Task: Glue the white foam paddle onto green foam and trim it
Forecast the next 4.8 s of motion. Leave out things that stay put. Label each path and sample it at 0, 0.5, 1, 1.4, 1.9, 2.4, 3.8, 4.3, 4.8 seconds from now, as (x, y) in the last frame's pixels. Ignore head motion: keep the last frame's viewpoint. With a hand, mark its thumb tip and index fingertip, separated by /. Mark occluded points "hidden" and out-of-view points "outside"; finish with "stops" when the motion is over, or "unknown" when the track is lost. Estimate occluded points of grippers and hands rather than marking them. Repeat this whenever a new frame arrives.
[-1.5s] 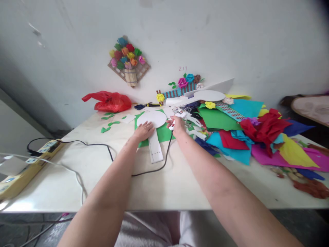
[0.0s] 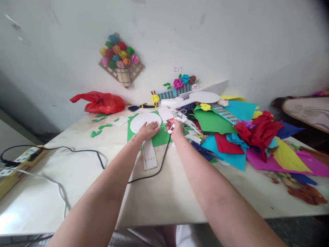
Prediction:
white foam paddle: (146, 128) (145, 127) (145, 127) (145, 128) (145, 128) (145, 128) hidden (133, 127) hidden
green foam sheet: (158, 138) (158, 138) (158, 138) (158, 138) (158, 138) (158, 138) hidden (134, 136) hidden

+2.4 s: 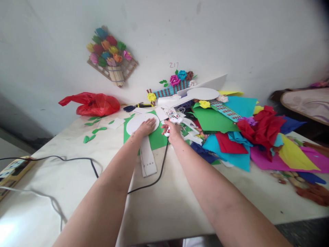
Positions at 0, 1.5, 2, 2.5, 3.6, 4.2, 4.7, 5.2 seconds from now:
white foam paddle: (142, 129) hidden (130, 128) hidden (128, 130) (128, 129) (129, 128) (131, 131)
green foam sheet: (156, 139) hidden (131, 139) hidden (139, 137) (142, 135) (144, 130) (147, 136)
white corded hot glue gun: (173, 119) (171, 120) (172, 119) (173, 118) (169, 118) (167, 117) (166, 117) (162, 119)

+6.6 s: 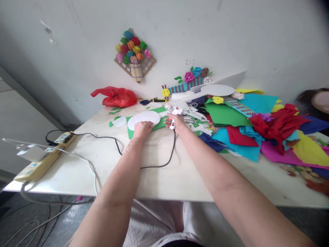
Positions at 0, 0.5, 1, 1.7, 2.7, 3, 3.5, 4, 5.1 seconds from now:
white corded hot glue gun: (175, 112) (175, 112) (175, 112) (175, 113) (177, 110) (172, 113) stops
left hand: (153, 126)/(152, 124) (155, 126)/(153, 121) (152, 128)/(151, 123) (155, 127)/(155, 121) (153, 122)/(151, 123) (153, 122)/(150, 123) (153, 122)/(151, 124) (153, 122)/(151, 124) (142, 115)/(149, 121)
right hand: (167, 114)/(169, 115) (167, 114)/(168, 115) (167, 113)/(169, 114) (168, 114)/(170, 116) (171, 115)/(172, 115) (167, 119)/(170, 120) (161, 119)/(167, 121) stops

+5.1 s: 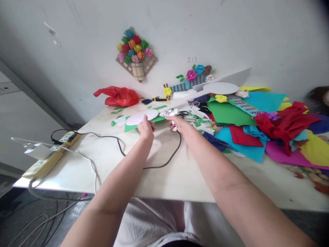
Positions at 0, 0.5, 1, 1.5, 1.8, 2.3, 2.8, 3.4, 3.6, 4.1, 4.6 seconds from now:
white corded hot glue gun: (171, 113) (172, 114) (170, 112) (169, 112) (168, 112) (168, 113) (166, 114) (165, 114) (164, 114) (165, 113) (172, 110)
left hand: (143, 115)/(150, 120) (140, 121)/(140, 119) (138, 117)/(140, 117) (140, 118)/(141, 116) (141, 118)/(142, 116) (143, 119)/(140, 116) (143, 118)/(141, 116) (143, 119)/(142, 116) (142, 119)/(143, 116) (142, 119)/(141, 116) (138, 121)/(137, 118)

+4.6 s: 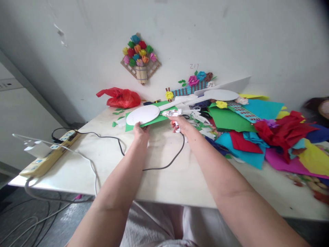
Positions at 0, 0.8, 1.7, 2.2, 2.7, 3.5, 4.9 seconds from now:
white foam paddle: (148, 113) (147, 114) (139, 112) (145, 118) stops
white corded hot glue gun: (174, 114) (177, 113) (188, 109) (187, 110) (184, 111) (180, 113) (179, 114)
left hand: (140, 122)/(139, 120) (137, 123)/(135, 121) (130, 123)/(128, 121) (138, 120)/(141, 122) (151, 118)/(152, 118) (160, 126)/(156, 123) (157, 127)/(148, 122)
right hand: (168, 117)/(171, 121) (171, 116)/(173, 120) (181, 111)/(181, 113) (180, 111)/(179, 113) unknown

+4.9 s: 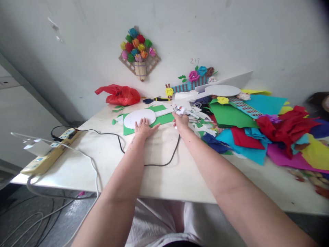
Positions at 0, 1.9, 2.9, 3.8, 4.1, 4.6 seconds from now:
green foam sheet: (159, 120) (159, 120) (147, 120) (147, 119) (147, 121) (151, 120)
left hand: (158, 124)/(148, 119) (160, 118)/(160, 121) (157, 118)/(154, 117) (154, 115)/(155, 115) (152, 120)/(152, 119) (156, 120)/(155, 120)

